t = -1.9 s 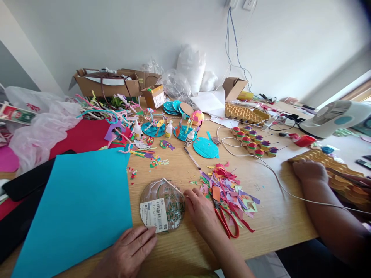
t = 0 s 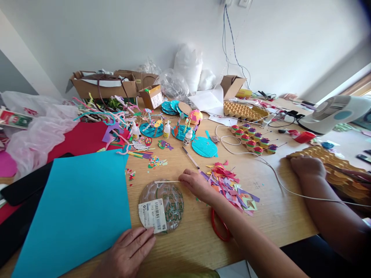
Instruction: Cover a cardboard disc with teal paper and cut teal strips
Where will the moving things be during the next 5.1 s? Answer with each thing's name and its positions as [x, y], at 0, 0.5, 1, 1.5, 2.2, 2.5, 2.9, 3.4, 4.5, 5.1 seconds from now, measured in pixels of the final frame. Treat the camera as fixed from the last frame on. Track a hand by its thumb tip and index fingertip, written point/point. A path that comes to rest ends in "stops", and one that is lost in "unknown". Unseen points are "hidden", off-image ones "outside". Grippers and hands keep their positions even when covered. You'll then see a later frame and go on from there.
thin wooden stick: [166, 181] [174, 192] [174, 194] [178, 188] [181, 189] [183, 191] [180, 187] [174, 187] [181, 191] [172, 184]
left hand: [139, 251]/[155, 239] [135, 244]/[153, 232] [143, 245]/[158, 234] [143, 246]/[159, 236] [142, 244]/[159, 237] [147, 243]/[164, 236] [156, 239]/[170, 233] stops
right hand: [183, 180]/[179, 183] [191, 190]/[186, 194] [191, 193]/[187, 197] [195, 193]/[190, 195] [191, 205]/[187, 205] [191, 208]/[186, 205] [185, 205]/[180, 203] [183, 205]/[178, 202] [189, 209]/[184, 207] [178, 202]/[174, 199]

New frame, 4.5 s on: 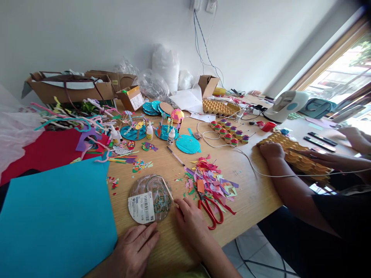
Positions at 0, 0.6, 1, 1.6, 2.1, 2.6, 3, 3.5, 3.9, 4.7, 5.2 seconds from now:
thin wooden stick: [168, 191] [158, 186] [159, 185] [169, 188] [165, 187] [168, 194] [161, 202] [167, 206] [168, 206] [162, 212] [161, 205]
left hand: [144, 245]/[159, 234] [144, 244]/[159, 234] [144, 243]/[158, 233] [142, 244]/[159, 233] [141, 244]/[159, 234] [140, 245]/[159, 234] [142, 241]/[157, 228] [131, 242]/[146, 226] [133, 241]/[146, 225] [131, 243]/[145, 228] [129, 246]/[145, 232]
right hand: [178, 207]/[172, 206] [166, 202]/[162, 201] [167, 199]/[163, 199] [176, 206]/[171, 205] [174, 203]/[170, 202] [179, 211]/[174, 210] [178, 217]/[172, 214] [185, 202]/[180, 208] [187, 203]/[181, 208] [182, 205]/[178, 211] [177, 199]/[171, 203]

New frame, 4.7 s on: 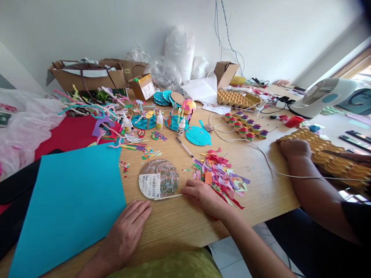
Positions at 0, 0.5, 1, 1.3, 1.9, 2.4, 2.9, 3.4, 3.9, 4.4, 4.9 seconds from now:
thin wooden stick: [168, 197] [168, 191] [163, 186] [169, 191] [167, 195] [167, 195] [163, 189] [167, 190] [172, 191] [173, 194] [175, 194]
right hand: [188, 193]/[184, 198] [183, 187]/[178, 190] [176, 182]/[173, 185] [182, 185]/[180, 189] [184, 188]/[181, 193] [183, 190]/[180, 194] [176, 186]/[175, 190] [184, 185]/[180, 189] [189, 186]/[186, 191] [192, 187]/[188, 193] [193, 189]/[189, 194]

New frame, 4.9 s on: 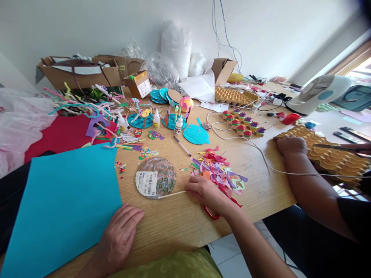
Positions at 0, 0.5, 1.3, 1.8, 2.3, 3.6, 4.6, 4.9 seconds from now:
thin wooden stick: [172, 195] [177, 193] [177, 189] [178, 172] [180, 177] [179, 193] [176, 179] [173, 177]
right hand: [190, 188]/[186, 194] [193, 188]/[191, 193] [194, 186]/[190, 192] [193, 178]/[191, 182] [188, 195]/[183, 189] [187, 214]/[180, 201] [182, 199]/[177, 190] [179, 197]/[174, 188]

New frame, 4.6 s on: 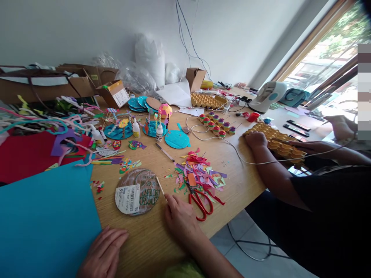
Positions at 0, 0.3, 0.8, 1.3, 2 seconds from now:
thin wooden stick: [161, 188] [158, 187] [143, 202] [145, 177] [131, 185]
right hand: [169, 207]/[164, 199] [166, 207]/[161, 197] [159, 218]/[152, 210] [156, 191]/[153, 191] [147, 194]/[144, 194]

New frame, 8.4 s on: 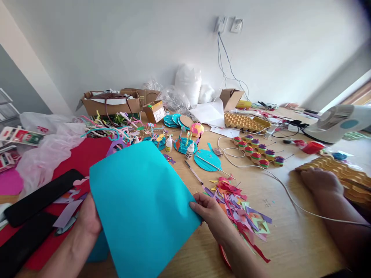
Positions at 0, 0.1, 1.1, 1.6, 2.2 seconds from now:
large teal paper sheet: [143, 205] [144, 207] [158, 192] [160, 195] [156, 187]
left hand: [106, 181]/[111, 191] [94, 177]/[115, 180] [132, 163]/[134, 162] [150, 183]/[149, 166] [170, 232]/[178, 208]
right hand: [188, 200]/[193, 206] [188, 201]/[193, 206] [191, 197]/[194, 200] [190, 200]/[190, 200] [190, 201]/[189, 198]

